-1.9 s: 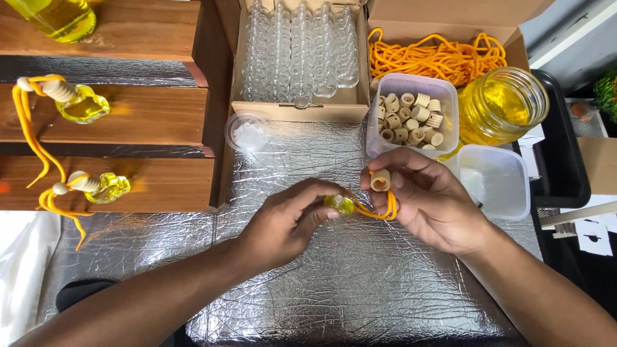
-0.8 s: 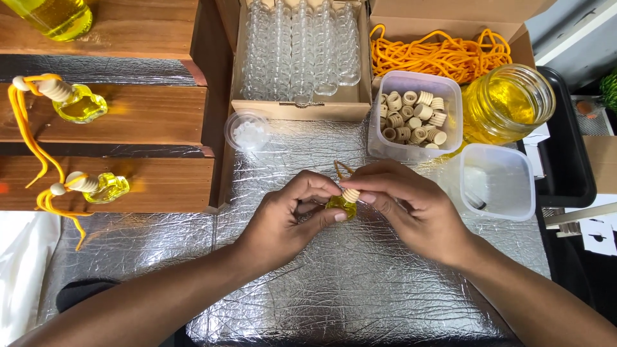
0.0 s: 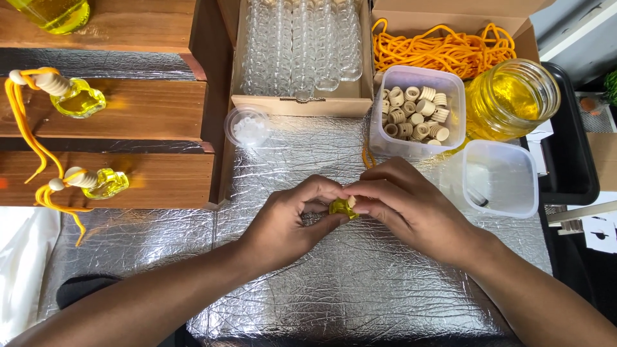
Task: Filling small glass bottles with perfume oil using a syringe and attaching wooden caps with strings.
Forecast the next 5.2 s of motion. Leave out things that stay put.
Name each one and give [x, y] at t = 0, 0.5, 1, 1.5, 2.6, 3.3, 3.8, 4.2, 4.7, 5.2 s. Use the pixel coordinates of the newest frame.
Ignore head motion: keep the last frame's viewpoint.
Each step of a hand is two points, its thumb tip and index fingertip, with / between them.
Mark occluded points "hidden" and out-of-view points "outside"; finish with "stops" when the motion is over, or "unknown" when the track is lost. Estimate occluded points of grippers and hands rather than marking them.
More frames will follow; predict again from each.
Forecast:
small glass bottle of yellow oil: [343, 208] [343, 210] [342, 210] [343, 213] [342, 213] [344, 217] [344, 222] [345, 215] [345, 231] [345, 245]
wooden cap with orange string: [354, 202] [355, 204] [355, 204] [359, 210] [355, 209] [355, 212] [359, 214] [357, 207] [358, 216] [365, 232]
left hand: [345, 220]/[343, 198] [345, 222]/[336, 187] [345, 223]/[340, 190] [347, 225]/[342, 195] [345, 226]/[339, 195] [344, 229]/[341, 189] [348, 236]/[343, 198] [348, 227]/[339, 192] [337, 226]/[339, 202] [339, 236]/[344, 229]
right hand: [360, 215]/[345, 187] [379, 208]/[349, 195] [375, 213]/[350, 200] [354, 233]/[362, 209] [369, 222]/[355, 203] [382, 209]/[351, 204] [361, 228]/[365, 218] [395, 214]/[392, 165] [365, 232]/[340, 192] [380, 224]/[358, 229]

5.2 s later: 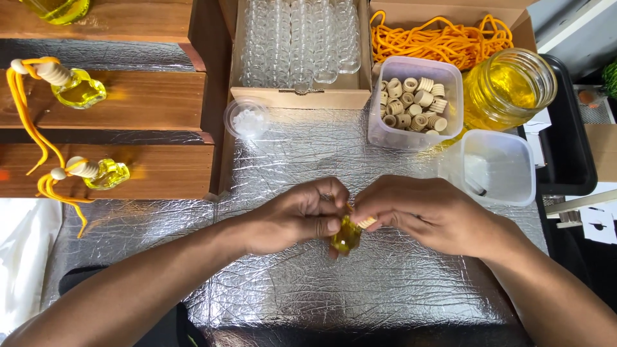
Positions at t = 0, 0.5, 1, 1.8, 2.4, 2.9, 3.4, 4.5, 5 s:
small glass bottle of yellow oil: [345, 235] [347, 216] [340, 196] [343, 196] [342, 198] [346, 203] [343, 203] [343, 201] [349, 208]
wooden cap with orange string: [365, 221] [375, 221] [360, 183] [353, 177] [356, 185] [360, 193] [361, 197] [361, 193] [367, 200]
left hand: [340, 226]/[345, 219] [341, 217]/[356, 199] [337, 201]/[344, 180] [341, 206]/[346, 183] [341, 207]/[338, 173] [343, 210]/[339, 178] [341, 213]/[337, 191] [342, 211]/[331, 192] [345, 218]/[335, 198]
right hand: [380, 213]/[358, 218] [379, 206]/[365, 200] [376, 190]/[364, 177] [366, 176]/[359, 164] [360, 201]/[347, 174] [370, 203]/[352, 186] [369, 213]/[361, 198] [371, 233]/[360, 179] [360, 236]/[368, 191]

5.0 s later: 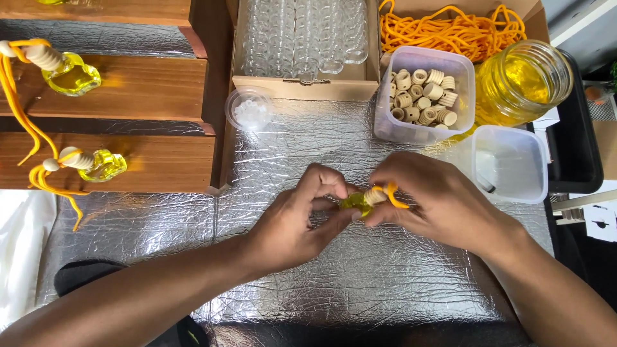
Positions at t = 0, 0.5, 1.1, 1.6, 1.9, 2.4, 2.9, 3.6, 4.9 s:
small glass bottle of yellow oil: [356, 204] [357, 207] [352, 199] [353, 199] [354, 204] [352, 206] [348, 203] [343, 196] [346, 195]
wooden cap with orange string: [374, 196] [376, 199] [369, 189] [367, 188] [368, 195] [367, 198] [364, 197] [359, 185] [362, 188]
left hand: [352, 214]/[342, 193] [353, 217]/[343, 194] [350, 209]/[337, 188] [350, 207]/[337, 184] [352, 212]/[339, 191] [351, 213]/[339, 193] [349, 211]/[331, 194] [343, 201]/[327, 186] [344, 206]/[356, 181]
right hand: [367, 233]/[376, 187] [372, 237]/[368, 189] [416, 216]/[383, 217] [376, 222]/[359, 169] [383, 204]/[368, 188] [379, 202]/[365, 191] [383, 194]/[365, 192] [391, 187]/[370, 167] [393, 185]/[380, 164]

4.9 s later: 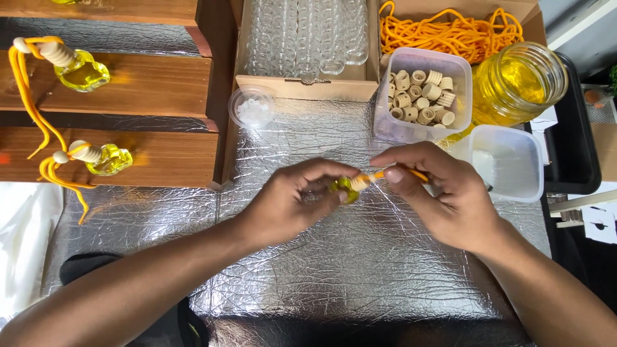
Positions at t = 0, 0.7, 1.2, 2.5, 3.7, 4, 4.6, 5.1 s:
small glass bottle of yellow oil: [344, 190] [348, 202] [347, 201] [335, 206] [346, 200] [353, 199] [349, 194] [348, 193]
wooden cap with orange string: [360, 182] [361, 194] [361, 193] [350, 200] [356, 193] [355, 184] [357, 180] [355, 178]
left hand: [343, 201]/[354, 176] [352, 208]/[366, 182] [350, 208]/[364, 190] [343, 205]/[353, 198] [355, 215]/[361, 187] [348, 204]/[353, 161] [349, 206]/[330, 153] [351, 207]/[333, 160]
right hand: [390, 179]/[377, 159] [400, 166]/[397, 162] [412, 178]/[397, 180] [372, 196]/[362, 180] [373, 190]/[381, 174] [387, 167]/[384, 159] [359, 194]/[351, 180] [355, 192]/[345, 172]

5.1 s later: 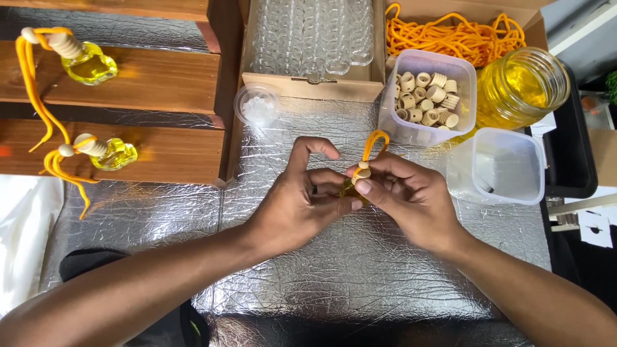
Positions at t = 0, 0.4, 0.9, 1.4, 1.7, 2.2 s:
small glass bottle of yellow oil: [354, 191] [348, 179] [386, 131] [327, 130] [327, 129] [328, 124]
wooden cap with orange string: [361, 176] [354, 168] [413, 124] [336, 118] [332, 118] [332, 115]
left hand: [356, 205]/[339, 159] [348, 195]/[332, 144] [309, 160]/[321, 124] [323, 143]/[323, 120] [320, 136]/[325, 118] [312, 140]/[319, 114]
right hand: [361, 190]/[351, 170] [355, 190]/[358, 166] [388, 150]/[400, 134] [341, 140]/[338, 127] [336, 131]/[332, 119] [336, 128]/[334, 110]

